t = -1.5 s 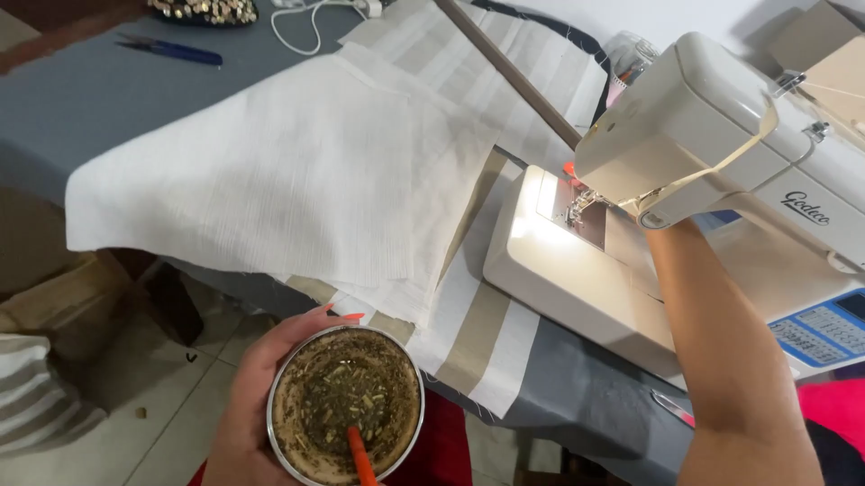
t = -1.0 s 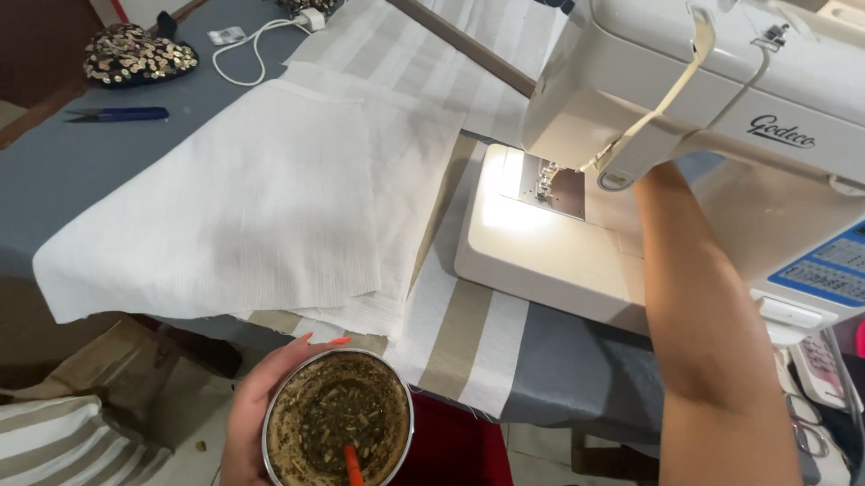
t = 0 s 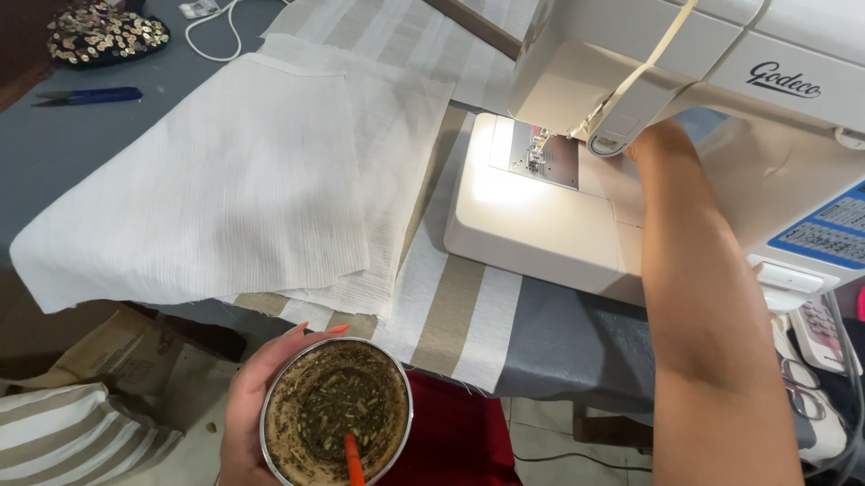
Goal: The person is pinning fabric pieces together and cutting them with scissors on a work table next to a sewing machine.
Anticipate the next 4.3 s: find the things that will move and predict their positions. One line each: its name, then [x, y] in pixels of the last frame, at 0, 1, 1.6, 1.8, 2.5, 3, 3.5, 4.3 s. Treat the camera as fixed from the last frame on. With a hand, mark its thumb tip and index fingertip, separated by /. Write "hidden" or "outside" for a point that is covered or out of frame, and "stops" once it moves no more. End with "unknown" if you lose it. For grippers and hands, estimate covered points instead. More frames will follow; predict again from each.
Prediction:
mate cup with orange straw: [337, 413] [294, 426] [261, 446] [279, 441] [339, 445] [332, 438] [347, 421] [274, 434]
left hand: [306, 483]/[304, 332] outside/[271, 347] outside/[242, 359] outside/[273, 358] [316, 398]/[342, 363] [310, 402]/[338, 364] [326, 377]/[350, 347] outside/[255, 349]
right hand: [548, 142]/[561, 148] [437, 212]/[465, 141] [403, 133]/[461, 94] [414, 237]/[443, 158] [565, 166]/[583, 133] [590, 285]/[625, 207] [618, 338]/[679, 263] [393, 356]/[371, 328]

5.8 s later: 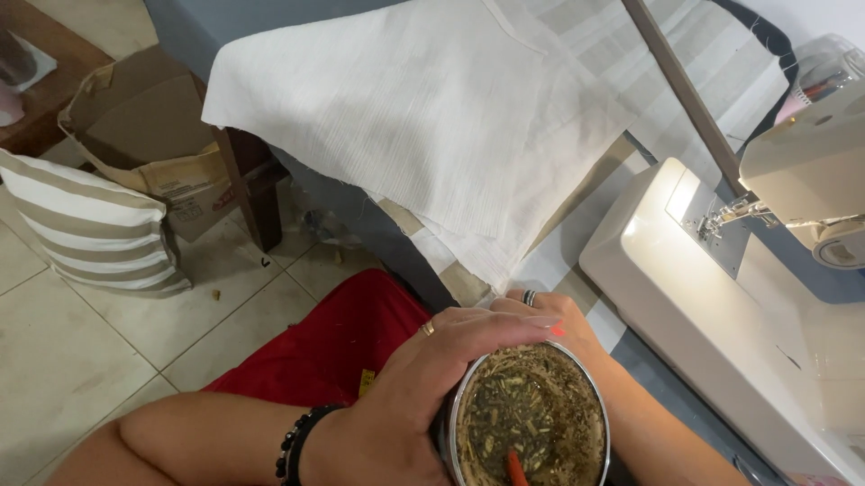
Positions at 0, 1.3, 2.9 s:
mate cup with orange straw: [524, 416] [525, 402] [485, 357]
left hand: outside/[539, 326] outside/[534, 308] [495, 449]/[492, 257]
right hand: [506, 337]/[511, 325] [526, 322]/[542, 327] [508, 341]/[528, 348]

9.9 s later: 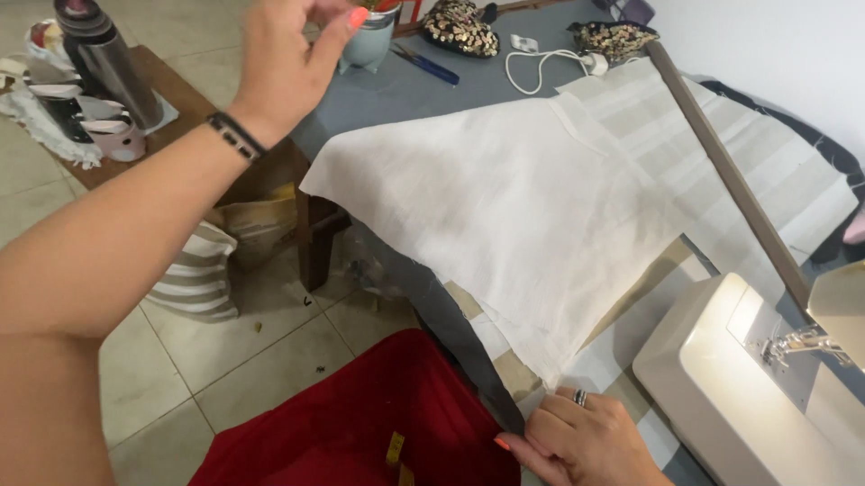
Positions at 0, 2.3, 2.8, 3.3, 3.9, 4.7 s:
white hemmed fabric piece: [473, 209] outside [253, 312] [321, 367] [401, 403] [413, 431]

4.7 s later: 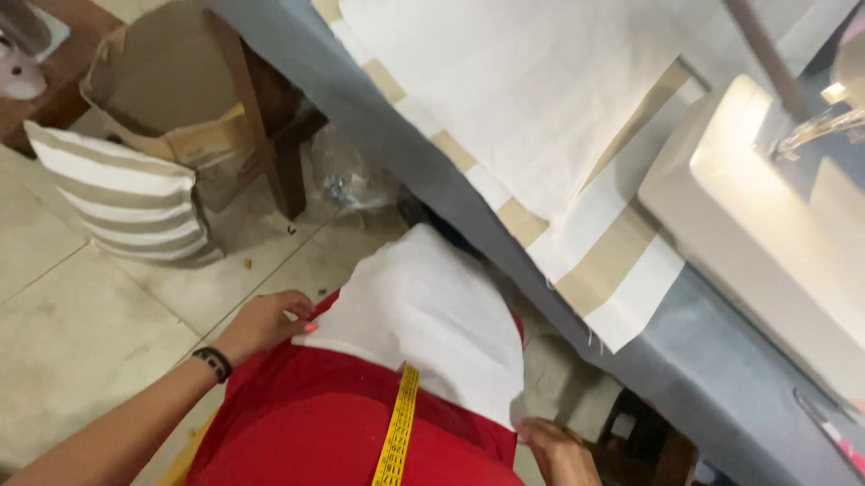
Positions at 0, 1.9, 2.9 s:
white hemmed fabric piece: [422, 321] [418, 362] hidden
white fabric piece: [514, 81] [493, 321] [418, 379]
beige and white striped fabric: [595, 250] [595, 250] [516, 88]
left hand: [314, 317]/[314, 309] [282, 193]/[298, 185] [497, 255]/[545, 208]

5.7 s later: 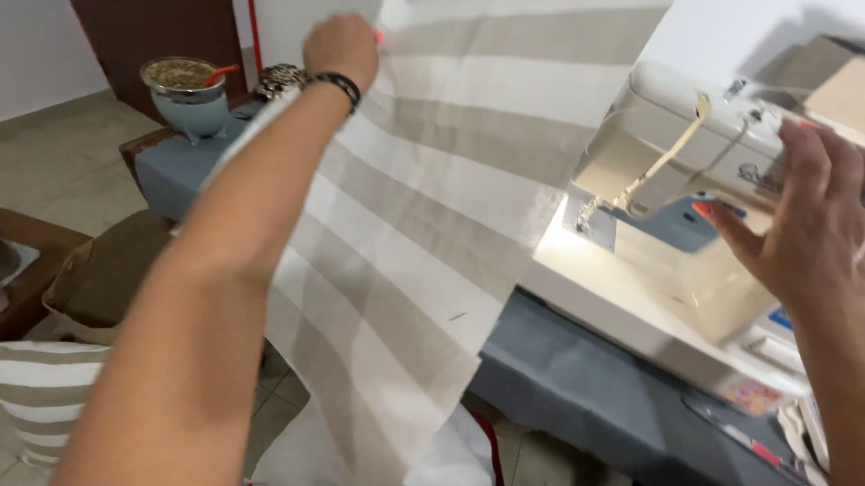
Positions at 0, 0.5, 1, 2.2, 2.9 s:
beige and white striped fabric: [419, 203] [405, 248] [396, 263] [417, 179] [355, 229]
left hand: [364, 26]/[364, 41] [360, 112]/[362, 123] [329, 157]/[326, 161] unknown

